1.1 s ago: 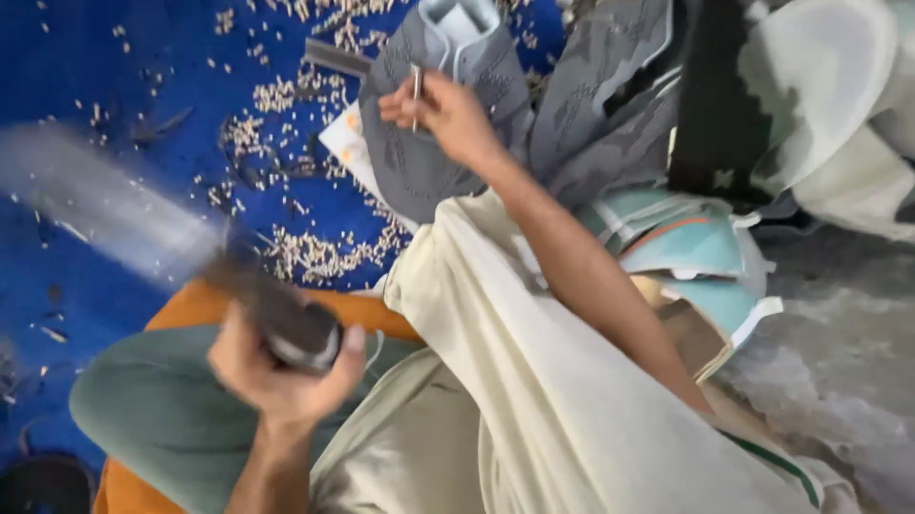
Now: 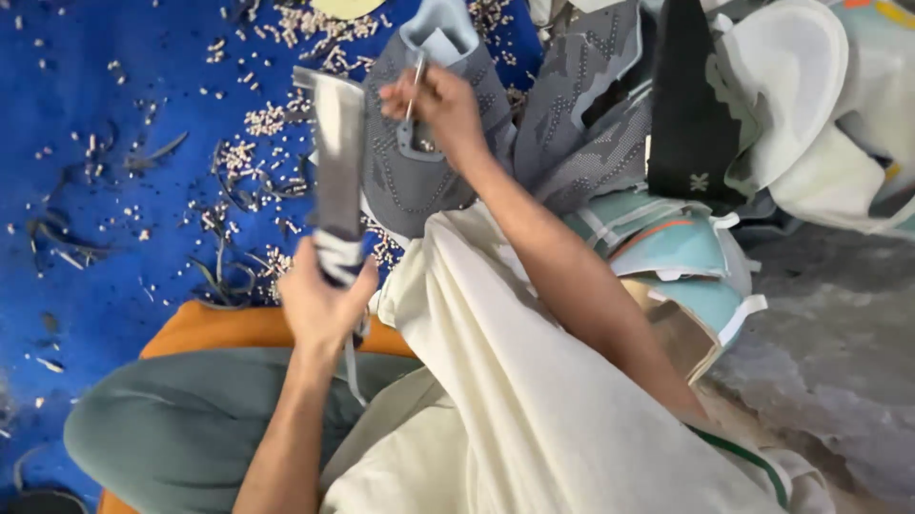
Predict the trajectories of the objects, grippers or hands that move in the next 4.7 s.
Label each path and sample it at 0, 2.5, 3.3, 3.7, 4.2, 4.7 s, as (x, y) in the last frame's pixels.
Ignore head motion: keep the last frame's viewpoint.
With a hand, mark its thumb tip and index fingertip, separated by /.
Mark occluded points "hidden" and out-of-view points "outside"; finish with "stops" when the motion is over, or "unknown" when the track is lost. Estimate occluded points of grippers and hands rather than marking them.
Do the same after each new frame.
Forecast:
flat metal bar with wrapped handle: (337, 193) (342, 303) (342, 303) (342, 303) (348, 304) (397, 230)
thin metal hole punch: (415, 91) hidden hidden hidden (455, 92) (435, 136)
gray patterned shoe upper: (429, 136) (596, 87) stops
white and teal shoe upper with orange and yellow stripes: hidden hidden (436, 86) (439, 99) (439, 109) (433, 120)
left hand: (368, 255)/(337, 241) (387, 41)/outside (375, 162)/(401, 143) (405, 232)/(413, 195) (365, 341)/(321, 285) (401, 272)/(372, 256)

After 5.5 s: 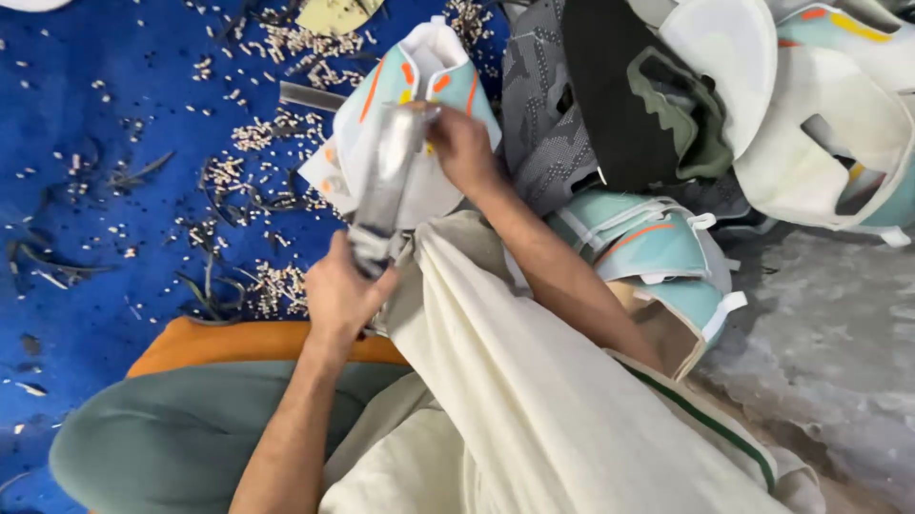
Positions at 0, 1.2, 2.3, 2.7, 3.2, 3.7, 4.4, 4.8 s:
flat metal bar with wrapped handle: (383, 197) (290, 292) (248, 193) (363, 180) (368, 176) (381, 134) (366, 156) (267, 241)
thin metal hole punch: (427, 117) (410, 146) (422, 67) (462, 61) (433, 72) (429, 73) (424, 73) (394, 82)
white and teal shoe upper with orange and yellow stripes: (417, 128) (399, 119) (401, 110) (411, 122) (407, 129) (407, 130) (401, 133) (399, 128)
left hand: (389, 263)/(357, 250) (351, 308)/(334, 303) (366, 303)/(311, 278) (387, 253)/(352, 233) (387, 245)/(352, 219) (382, 231)/(350, 213) (375, 220)/(344, 205) (332, 304)/(292, 289)
right hand: (418, 121)/(413, 112) (397, 155)/(407, 137) (413, 84)/(415, 82) (440, 58)/(433, 63) (421, 83)/(418, 75) (410, 73)/(408, 61) (421, 71)/(422, 62) (395, 77)/(394, 80)

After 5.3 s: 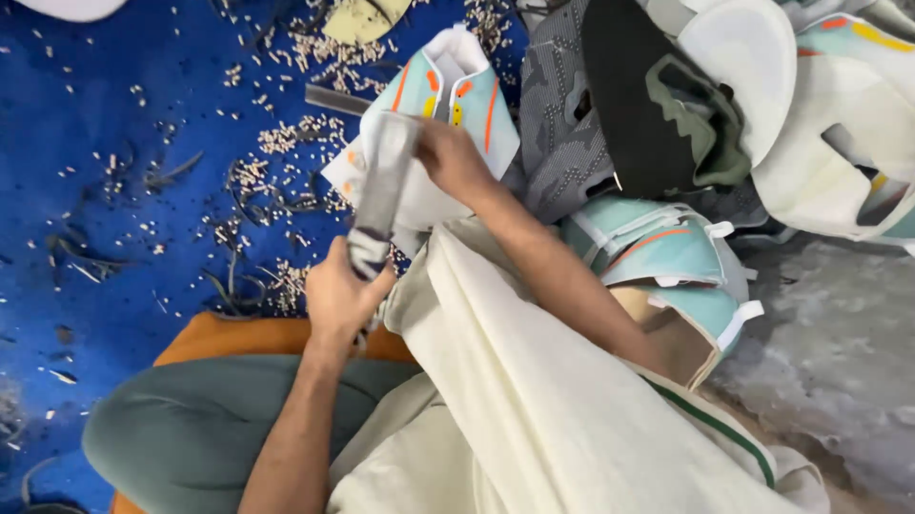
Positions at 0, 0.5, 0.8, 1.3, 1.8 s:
flat metal bar with wrapped handle: (379, 207) (216, 395) (355, 175) (361, 177) (376, 159)
thin metal hole punch: (430, 93) (427, 96) (444, 63) (430, 82) (433, 62)
left hand: (385, 266)/(355, 259) (387, 256)/(329, 242) (387, 259)/(355, 244) (385, 240)/(353, 223) (397, 225)/(364, 206)
right hand: (405, 141)/(397, 126) (415, 105)/(413, 109) (428, 74)/(419, 81) (420, 91)/(414, 82) (418, 78)/(417, 69)

